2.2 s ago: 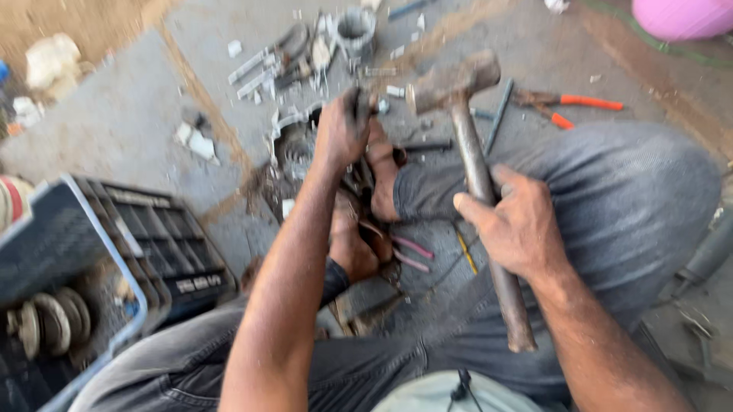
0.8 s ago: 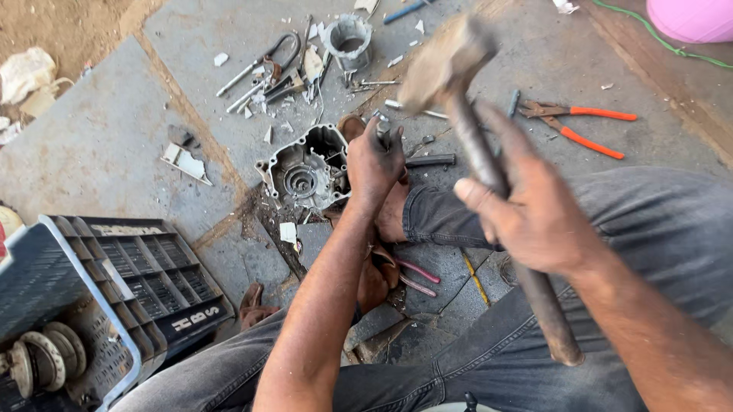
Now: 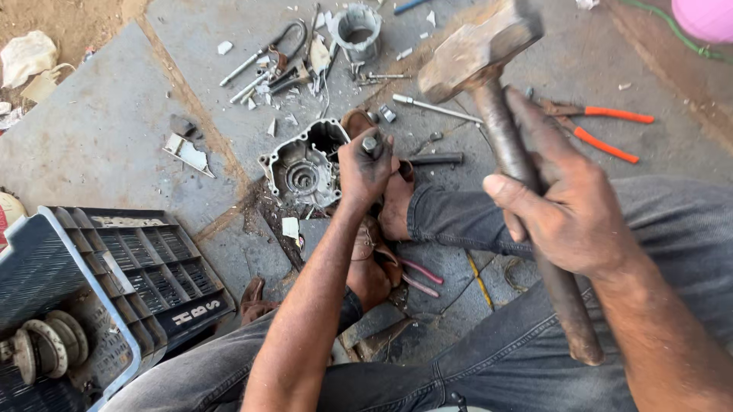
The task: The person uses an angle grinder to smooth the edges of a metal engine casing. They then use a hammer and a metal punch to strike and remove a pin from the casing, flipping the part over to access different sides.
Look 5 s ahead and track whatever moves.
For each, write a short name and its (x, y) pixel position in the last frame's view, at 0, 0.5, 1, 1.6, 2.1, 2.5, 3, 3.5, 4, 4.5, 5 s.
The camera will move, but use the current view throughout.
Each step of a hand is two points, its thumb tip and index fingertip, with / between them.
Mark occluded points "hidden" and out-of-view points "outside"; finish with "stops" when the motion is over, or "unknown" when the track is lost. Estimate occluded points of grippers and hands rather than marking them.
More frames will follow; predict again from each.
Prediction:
sledge hammer with metal handle: (511, 149) (494, 166) (493, 171) (496, 162) (469, 162) (444, 166) (491, 121) (484, 150) (483, 161) (457, 185) (410, 196)
metal punch rod: (370, 147) (379, 148) (350, 121) (376, 125) (379, 133) (371, 132) (361, 131) (340, 109) (345, 136) (349, 143) hidden
left hand: (390, 138)/(378, 154) (395, 135)/(380, 155) (381, 120)/(359, 141) (394, 127)/(381, 140) (395, 125)/(390, 130) (392, 129)/(387, 127) (380, 122)/(373, 135) (367, 112)/(358, 122) (370, 129)/(355, 147) (379, 139)/(364, 152) (376, 141)/(379, 143)
right hand: (492, 186)/(512, 95) (475, 192)/(489, 118) (477, 198)/(491, 120) (476, 188)/(485, 100) (449, 179)/(444, 88) (433, 179)/(425, 103) (471, 146)/(473, 65) (466, 175)/(471, 96) (462, 183)/(469, 102) (446, 214)/(445, 133) (403, 218)/(388, 142)

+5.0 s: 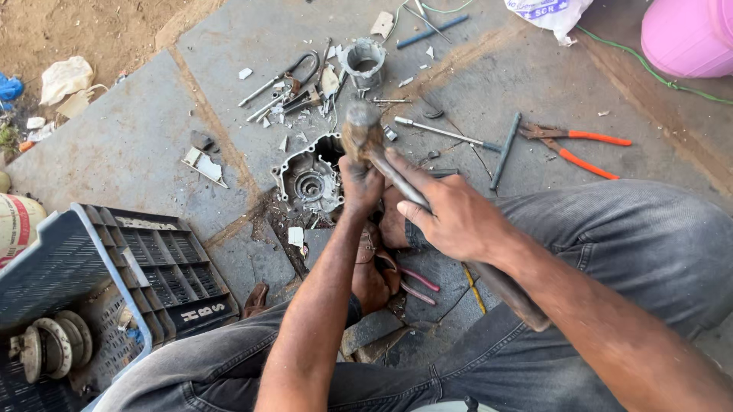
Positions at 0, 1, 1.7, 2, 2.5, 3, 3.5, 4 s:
sledge hammer with metal handle: (410, 192) (427, 182) (467, 165) (461, 170) (459, 178) (452, 180) (440, 117) (446, 115)
metal punch rod: hidden hidden (355, 108) (365, 129) (371, 128) (375, 130) (372, 137) (376, 140)
left hand: (381, 155)/(384, 157) (398, 159)/(398, 154) (375, 122)/(363, 129) (379, 136)/(372, 143) (382, 136)/(374, 144) (399, 128)/(398, 123) (387, 144)/(375, 151) (389, 144)/(382, 147)
right hand: (404, 210)/(393, 147) (417, 189)/(418, 125) (450, 178)/(458, 120) (447, 183)/(452, 124) (446, 194)/(450, 134) (439, 199)/(441, 134) (422, 145)/(417, 69) (422, 143)/(428, 65)

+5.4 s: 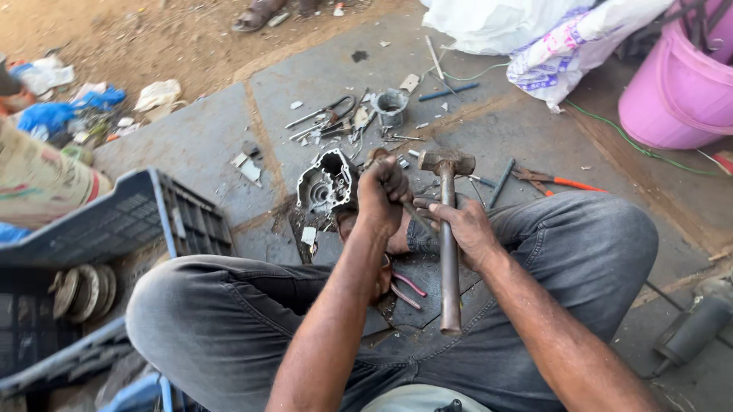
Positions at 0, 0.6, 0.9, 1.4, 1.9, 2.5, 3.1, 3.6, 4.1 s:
sledge hammer with metal handle: (448, 217) (453, 215) (465, 208) (470, 229) (461, 240) (462, 242) (463, 259) stops
metal punch rod: (415, 213) (422, 176) (435, 172) (441, 193) (433, 216) (431, 219) (429, 238) (429, 245) (427, 248)
metal engine casing: (328, 183) (328, 183) (328, 183) (328, 183) (333, 182) (332, 194) (312, 208) stops
left hand: (390, 160)/(383, 175) (279, 116)/(279, 125) (153, 111)/(133, 109) (310, 249)/(292, 232) (343, 217)/(310, 216) (322, 239)/(310, 234) (295, 272)/(294, 261) (305, 278)/(301, 266) (306, 278)/(304, 267)
right hand: (432, 208)/(424, 209) (439, 205)/(435, 213) (449, 196)/(446, 206) (456, 218)/(454, 227) (448, 231)/(447, 238) (448, 235)/(449, 244) (449, 254)/(451, 263) (448, 258)/(451, 267) (447, 261)/(450, 270)

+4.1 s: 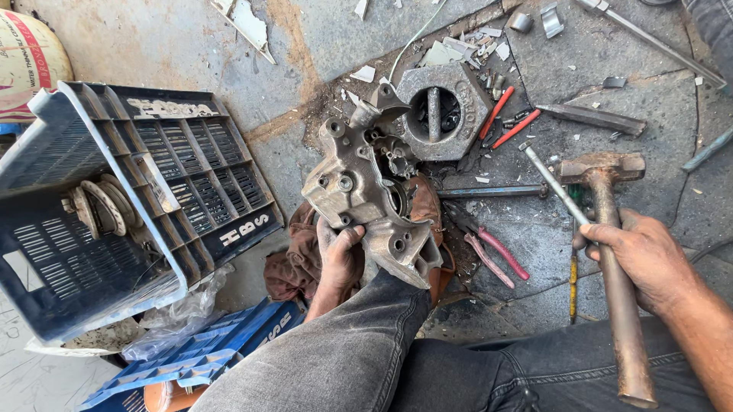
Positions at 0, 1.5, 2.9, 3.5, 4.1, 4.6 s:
metal engine casing: (369, 190) (375, 134) (390, 125) (418, 97) (418, 105) (408, 110)
left hand: (356, 232)/(352, 203) (365, 175)/(347, 149) (362, 143)/(343, 92) (386, 96)/(358, 76) (386, 121)/(354, 78) (382, 135)/(349, 96)
right hand: (584, 232)/(581, 242) (584, 234)/(582, 235) (580, 233)/(580, 234) (581, 230)/(583, 233) (585, 232)/(589, 227) (582, 235)/(599, 221)

